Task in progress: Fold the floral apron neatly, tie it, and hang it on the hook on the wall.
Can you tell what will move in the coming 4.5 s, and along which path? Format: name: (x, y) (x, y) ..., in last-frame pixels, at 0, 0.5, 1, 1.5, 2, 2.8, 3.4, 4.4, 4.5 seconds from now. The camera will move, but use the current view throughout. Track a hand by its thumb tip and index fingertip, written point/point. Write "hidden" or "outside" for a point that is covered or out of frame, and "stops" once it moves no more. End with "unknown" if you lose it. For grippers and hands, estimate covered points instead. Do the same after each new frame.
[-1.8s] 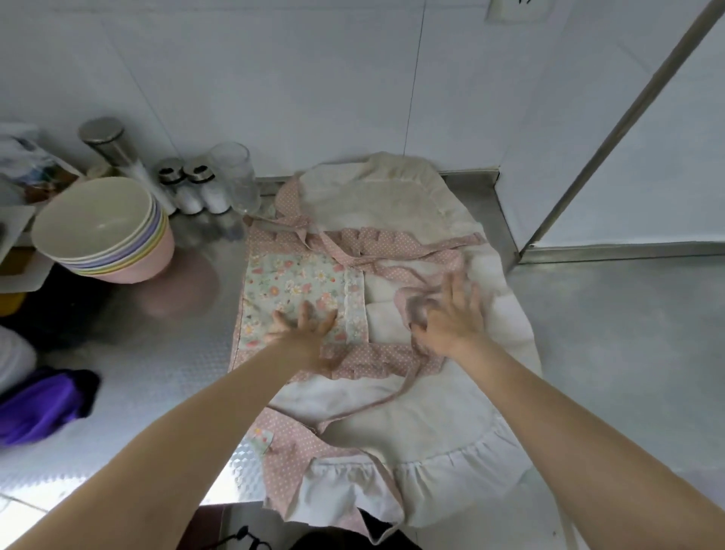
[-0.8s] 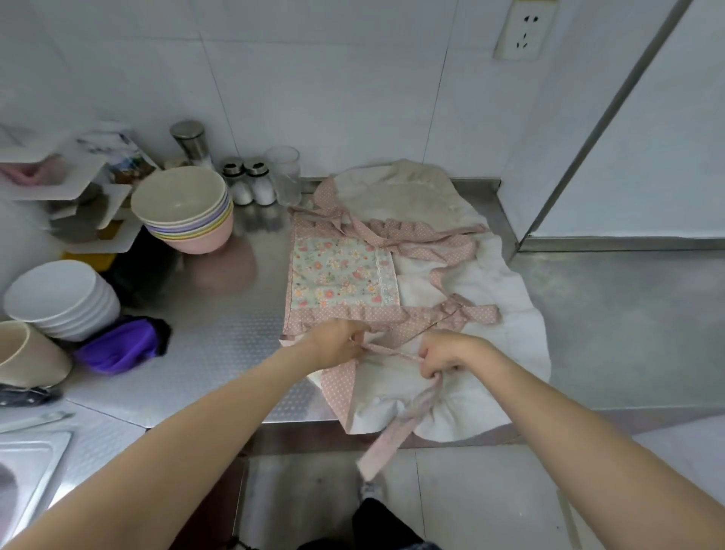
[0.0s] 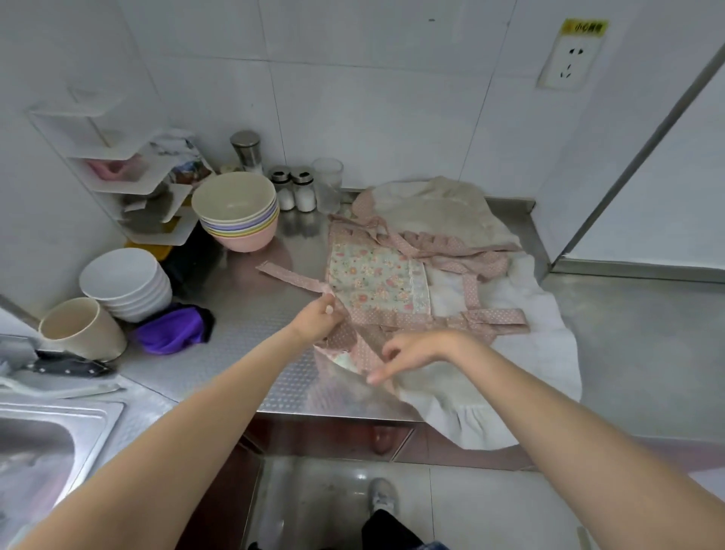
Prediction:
floral apron with pink dotted trim: (442, 308) (443, 309) (424, 299) (425, 306) (427, 306) (420, 337) (418, 326) (411, 328) (411, 320)
left hand: (345, 309)/(342, 311) (309, 283)/(305, 289) (327, 281)/(315, 286) (321, 349)/(308, 353) (360, 351)/(362, 312) (316, 337)/(318, 330) (327, 342)/(339, 301) (350, 281)/(361, 251) (348, 278)/(362, 252)
right hand: (363, 378)/(384, 366) (462, 390)/(464, 378) (452, 298)/(439, 297) (440, 312)/(432, 313) (439, 303)/(426, 288) (437, 353)/(448, 352) (373, 375)/(374, 338) (388, 309)/(398, 304) (381, 292)/(390, 288)

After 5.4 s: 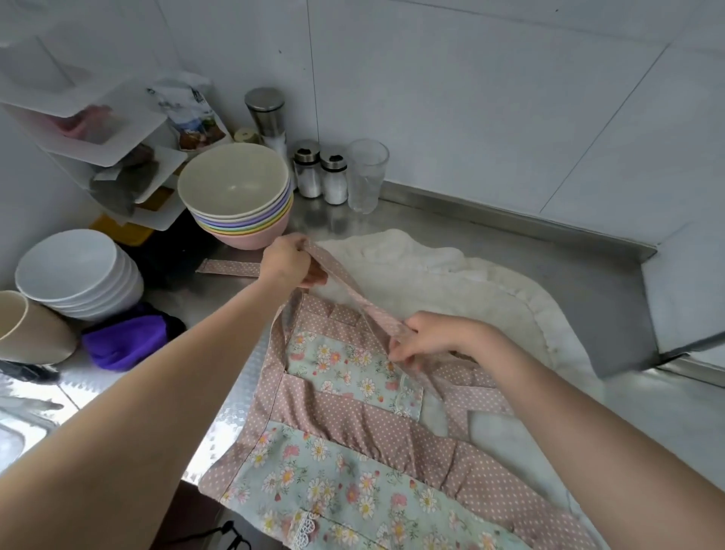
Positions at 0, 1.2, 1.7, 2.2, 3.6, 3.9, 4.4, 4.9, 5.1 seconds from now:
floral apron with pink dotted trim: (419, 403) (485, 424) (468, 416) (472, 410) (502, 464) (545, 438) (567, 456) (560, 442) (553, 451)
left hand: (292, 258)/(308, 241) (429, 244)/(420, 264) (383, 213)/(389, 234) (405, 191)/(400, 186) (428, 354)/(439, 358) (485, 362)/(489, 356) (461, 388)/(463, 376) (464, 267)/(459, 282) (495, 297)/(479, 328)
right hand: (386, 358)/(391, 350) (534, 183)/(524, 206) (479, 251)/(473, 215) (502, 262)/(491, 260) (538, 474)/(542, 426) (626, 436)/(620, 409) (584, 480)/(585, 476) (551, 348)/(576, 344) (532, 427)/(541, 345)

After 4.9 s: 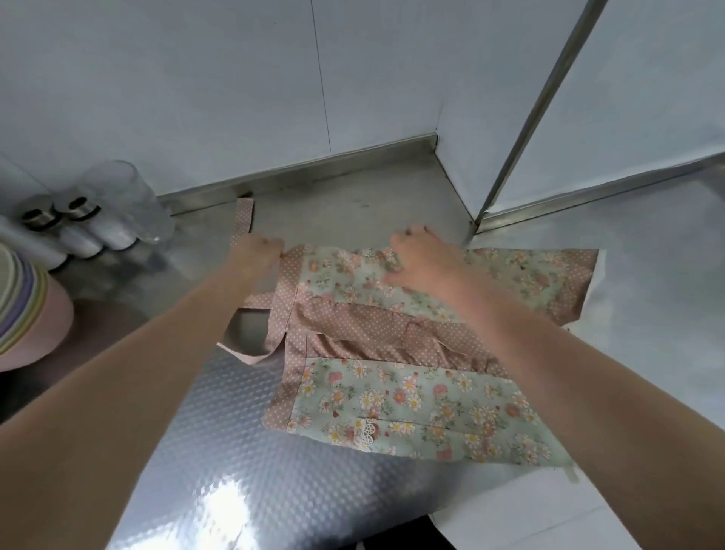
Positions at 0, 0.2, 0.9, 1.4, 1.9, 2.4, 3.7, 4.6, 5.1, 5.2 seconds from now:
floral apron with pink dotted trim: (425, 346) (425, 355) (486, 358) (476, 352) (479, 359) (479, 360) (478, 371) (407, 333) (405, 344) (403, 345)
left hand: (278, 243)/(278, 261) (317, 256)/(319, 292) (394, 269)/(387, 272) (392, 268)/(393, 260) (372, 243)/(377, 243) (423, 250)/(396, 257) (397, 329)/(416, 272) (391, 334)/(402, 285) (364, 359)/(356, 353) (374, 353)/(366, 347)
right hand: (378, 275)/(397, 259) (405, 346)/(382, 271) (432, 275)/(420, 255) (384, 247)/(369, 244) (409, 292)/(413, 265) (410, 255)/(419, 253) (438, 350)/(455, 273) (488, 251)/(486, 209) (501, 311)/(491, 270) (500, 304)/(501, 267)

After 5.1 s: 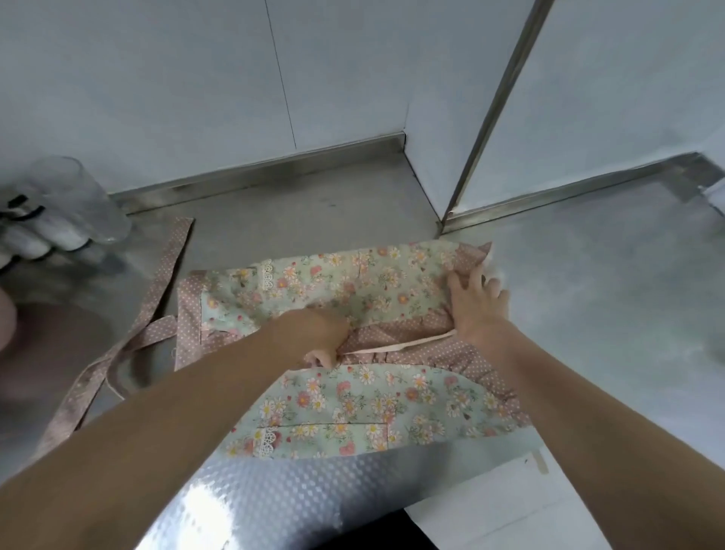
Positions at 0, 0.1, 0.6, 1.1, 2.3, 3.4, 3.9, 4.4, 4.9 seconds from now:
floral apron with pink dotted trim: (368, 346) (366, 346) (360, 349) (354, 337) (351, 344) (346, 350) (326, 361) stops
left hand: (326, 362)/(318, 356) (336, 355)/(329, 349) (308, 311)/(302, 319) (329, 336)/(315, 339) (359, 353)/(346, 352) (345, 373)/(335, 289) (322, 371)/(316, 296) (224, 411)/(206, 349) (203, 427)/(185, 363)
right hand: (464, 311)/(455, 270) (463, 304)/(464, 267) (456, 364)/(458, 351) (435, 299)/(431, 291) (469, 301)/(472, 303) (406, 270)/(424, 227) (306, 317)/(315, 252) (327, 375)/(328, 290) (341, 381)/(314, 352)

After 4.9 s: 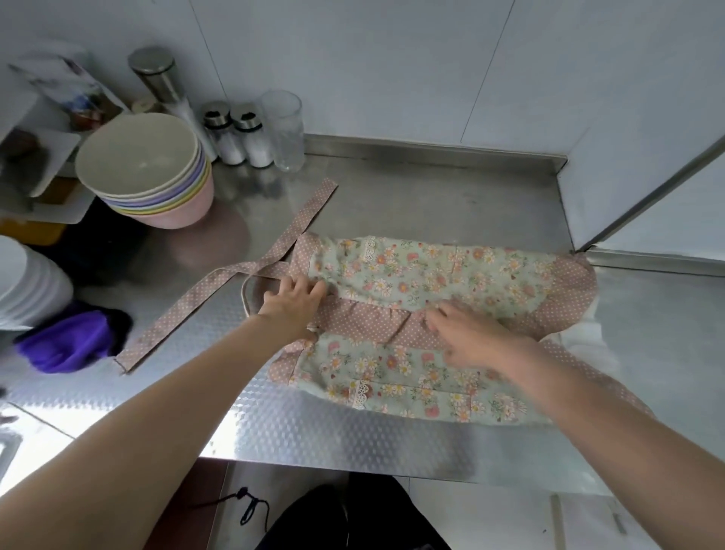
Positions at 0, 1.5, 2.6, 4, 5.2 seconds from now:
floral apron with pink dotted trim: (431, 329) (431, 318) (424, 317) (415, 329) (408, 283)
left hand: (318, 339)/(320, 284) (327, 239)/(328, 226) (262, 265)/(260, 260) (275, 265)/(284, 250) (372, 337)/(348, 314)
right hand: (443, 351)/(425, 319) (482, 255)/(481, 242) (369, 281)/(368, 270) (356, 279)/(376, 245) (428, 323)/(467, 299)

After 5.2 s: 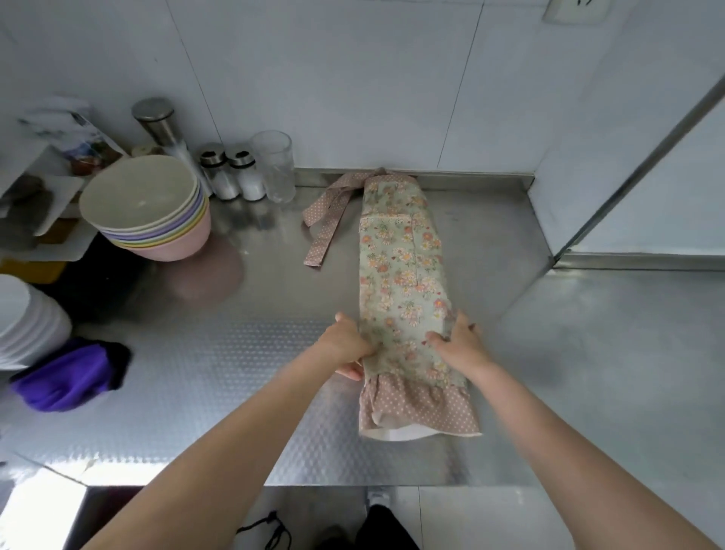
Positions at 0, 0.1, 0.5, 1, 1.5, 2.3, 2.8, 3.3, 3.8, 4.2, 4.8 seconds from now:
floral apron with pink dotted trim: (403, 295) (405, 298) (402, 310) (409, 322) (411, 321) (409, 322) (406, 306) (410, 303) (409, 339) (407, 337) (403, 334)
left hand: (373, 349)/(347, 330) (378, 363)/(348, 337) (374, 394)/(357, 360) (354, 446)/(387, 389) (359, 404)/(345, 424) (388, 423)/(405, 375) (379, 387)/(371, 348) (369, 344)/(355, 363) (361, 366)/(349, 362) (402, 433)/(417, 375) (374, 366)/(357, 366)
right hand: (426, 331)/(460, 306) (428, 347)/(462, 315) (422, 446)/(406, 380) (438, 458)/(413, 403) (418, 434)/(428, 428) (448, 367)/(455, 388) (448, 397)/(436, 361) (454, 347)/(450, 355) (463, 375)/(460, 388) (420, 419)/(421, 361) (441, 369)/(438, 366)

